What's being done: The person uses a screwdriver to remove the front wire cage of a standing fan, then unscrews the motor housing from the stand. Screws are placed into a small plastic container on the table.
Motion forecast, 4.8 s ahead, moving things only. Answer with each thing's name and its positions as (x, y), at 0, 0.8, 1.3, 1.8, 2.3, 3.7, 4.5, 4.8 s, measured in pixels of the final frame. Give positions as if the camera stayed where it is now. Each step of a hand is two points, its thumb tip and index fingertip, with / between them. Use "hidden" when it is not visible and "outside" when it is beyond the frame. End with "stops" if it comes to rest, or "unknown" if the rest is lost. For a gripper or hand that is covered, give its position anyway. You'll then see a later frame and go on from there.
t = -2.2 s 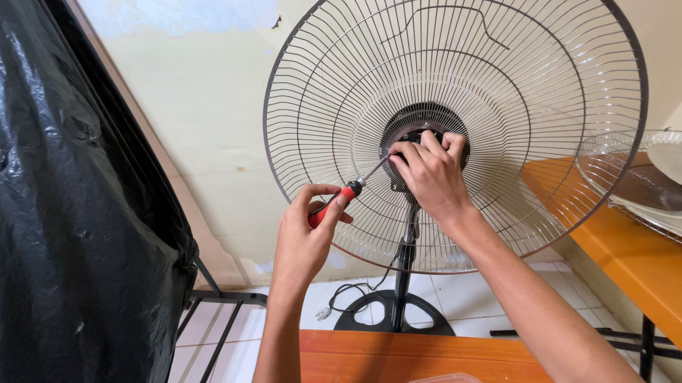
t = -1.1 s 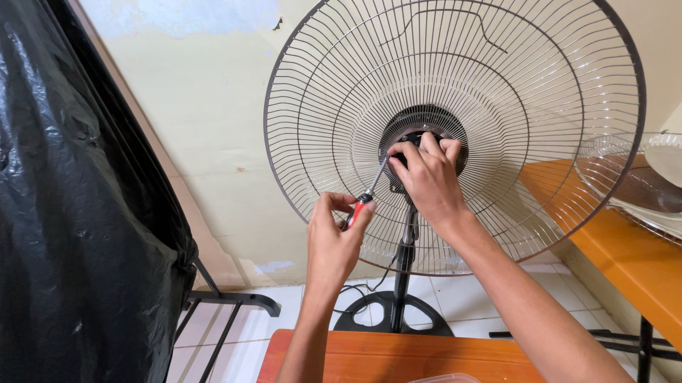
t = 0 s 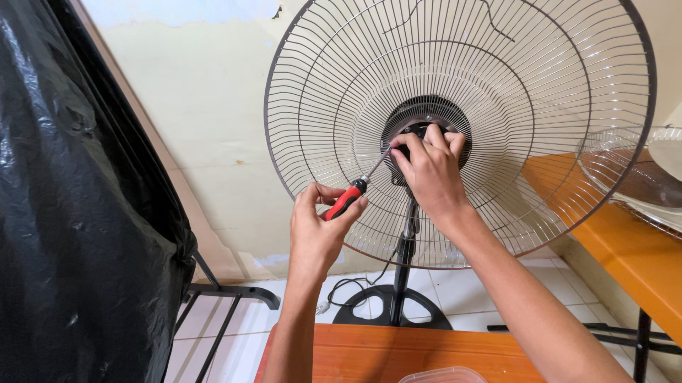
red and black screwdriver: (356, 189) (344, 182) (359, 183) (370, 182) (362, 190) (356, 181) stops
left hand: (361, 197)/(339, 199) (332, 184)/(334, 183) (352, 186)/(347, 189) (374, 187)/(364, 185) (369, 198)/(348, 190) (344, 176)/(329, 185) (351, 187)/(355, 198) (355, 190)/(351, 191)

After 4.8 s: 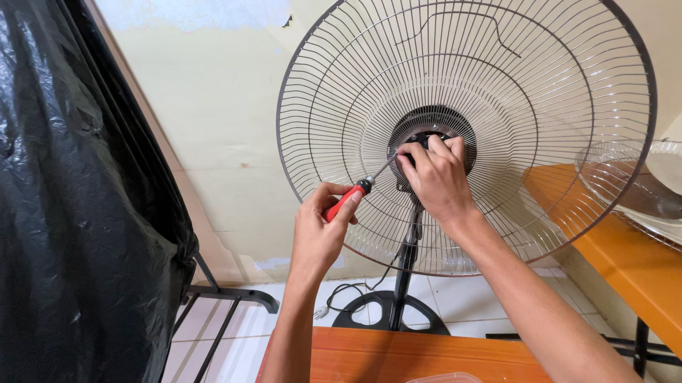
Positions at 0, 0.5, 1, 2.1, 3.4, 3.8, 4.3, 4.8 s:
left hand: (357, 193)/(354, 195) (348, 189)/(352, 197) (341, 191)/(348, 204) (373, 196)/(360, 198) (348, 182)/(337, 187) (338, 185)/(318, 162) (350, 191)/(337, 192) (346, 188)/(336, 190)

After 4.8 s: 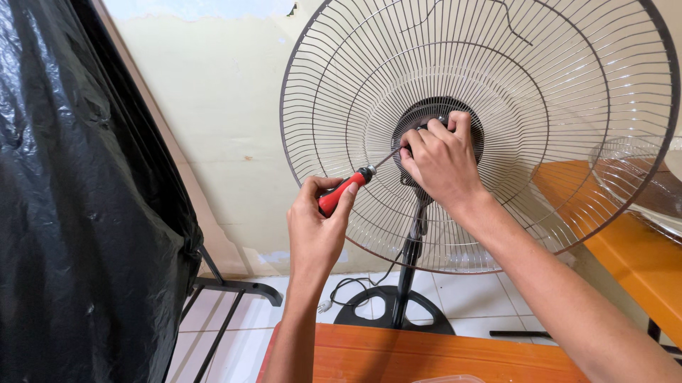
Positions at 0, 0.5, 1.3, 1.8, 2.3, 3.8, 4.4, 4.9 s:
red and black screwdriver: (359, 179) (359, 181) (297, 181) (386, 210) (443, 324) (377, 147) (381, 150) (376, 154)
small silver screw: hidden hidden (406, 152) (441, 287) outside hidden hidden hidden
left hand: (352, 186)/(341, 188) (351, 187)/(339, 188) (279, 189)/(284, 186) (362, 221)/(365, 223) (421, 339)/(435, 319) (373, 166)/(370, 149) (373, 164)/(371, 145) (370, 165)/(364, 151)
right hand: (404, 149)/(413, 145) (407, 149)/(412, 147) (405, 160)/(413, 153) (442, 301)/(449, 285) outside (422, 173)/(419, 137) (436, 185)/(436, 147) (433, 188)/(433, 149)

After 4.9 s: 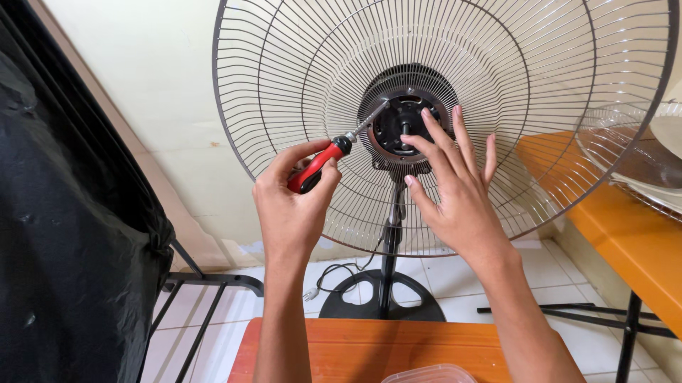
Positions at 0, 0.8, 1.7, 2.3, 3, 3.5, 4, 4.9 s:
red and black screwdriver: (338, 148) (337, 141) (355, 137) (354, 131) (354, 131) (352, 127) (355, 127) (359, 128)
left hand: (331, 161)/(324, 145) (334, 157)/(324, 136) (352, 156)/(341, 137) (346, 151)/(334, 139) (347, 148)/(334, 136) (347, 141)/(326, 136) (350, 144)/(329, 140) (352, 145)/(333, 140)
right hand: (406, 182)/(404, 138) (409, 186)/(406, 126) (601, 148)/(649, 99) (625, 126)/(647, 96) (625, 125)/(648, 91) (628, 133)/(641, 95) (628, 132)/(608, 117) (632, 132)/(611, 116)

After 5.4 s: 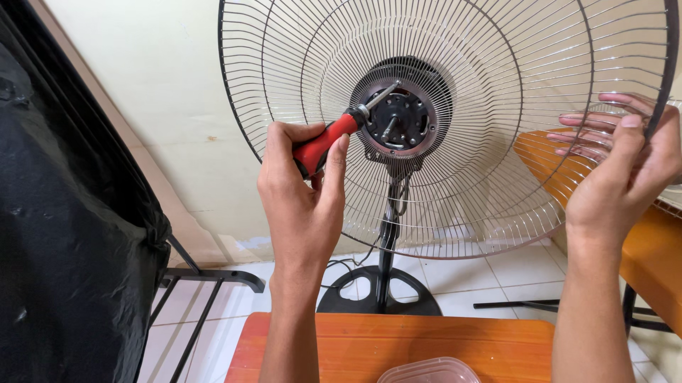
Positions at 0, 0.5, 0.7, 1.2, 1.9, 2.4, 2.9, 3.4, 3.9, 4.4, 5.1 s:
red and black screwdriver: (352, 120) (364, 119) (363, 121) (351, 121) (334, 122) (337, 119) (338, 116) (335, 118) (337, 118) stops
round wire fan cage: (412, 97) (411, 96) (411, 96) (402, 98) (387, 95) (396, 98) stops
small silver screw: (399, 82) (398, 81) (397, 81) (386, 82) (368, 81) (377, 83) stops
left hand: (341, 135)/(318, 137) (365, 137)/(341, 135) (358, 134)/(333, 142) (341, 140)/(321, 149) (334, 143)/(312, 129) (318, 150)/(287, 140) (306, 135)/(289, 128) (311, 136)/(286, 136) (308, 136)/(286, 136) (312, 149)/(286, 144) (312, 136)/(293, 132)
right hand: (630, 131)/(610, 116) (629, 134)/(604, 116) (628, 134)/(599, 121) (608, 116)/(586, 112) (586, 102)/(566, 96) (591, 102)/(577, 97) (593, 104)/(576, 96) (593, 101)/(578, 97) (577, 107)/(567, 97) (566, 117)/(572, 96) (543, 122)/(563, 104)

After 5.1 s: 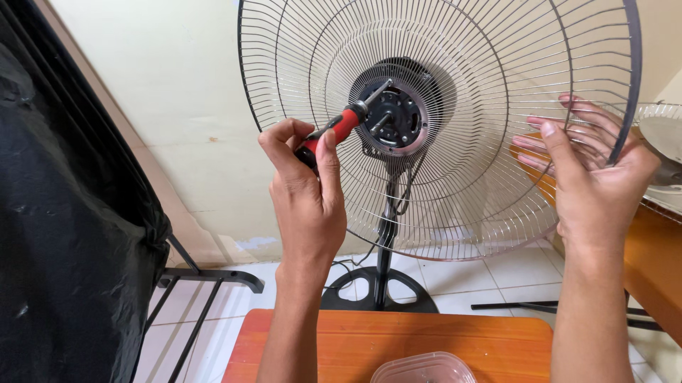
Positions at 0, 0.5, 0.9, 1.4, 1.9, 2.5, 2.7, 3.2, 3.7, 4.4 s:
red and black screwdriver: (352, 116) (355, 119) (353, 120) (353, 121) (352, 120) (353, 122) (353, 121) (353, 121) (350, 125) (328, 136)
round wire fan cage: (406, 97) (410, 99) (407, 98) (407, 99) (405, 99) (404, 99) (403, 98) (405, 100) (406, 98) (388, 116)
small silver screw: (390, 81) (393, 85) (392, 83) (393, 84) (392, 84) (390, 84) (391, 82) (394, 84) (395, 84) (372, 105)
left hand: (323, 136)/(303, 131) (332, 139)/(313, 135) (333, 135)/(303, 137) (334, 150)/(297, 129) (331, 143)/(297, 123) (328, 142)/(300, 136) (333, 132)/(310, 137) (328, 140)/(309, 130) (338, 148)/(299, 137) (302, 139)/(297, 147)
right hand: (554, 126)/(574, 109) (558, 127)/(571, 113) (557, 126)/(572, 115) (557, 128)/(566, 112) (556, 126)/(567, 112) (557, 127)/(567, 114) (554, 127)/(567, 114) (556, 127)/(563, 114) (559, 128)/(568, 113) (549, 128)/(539, 115)

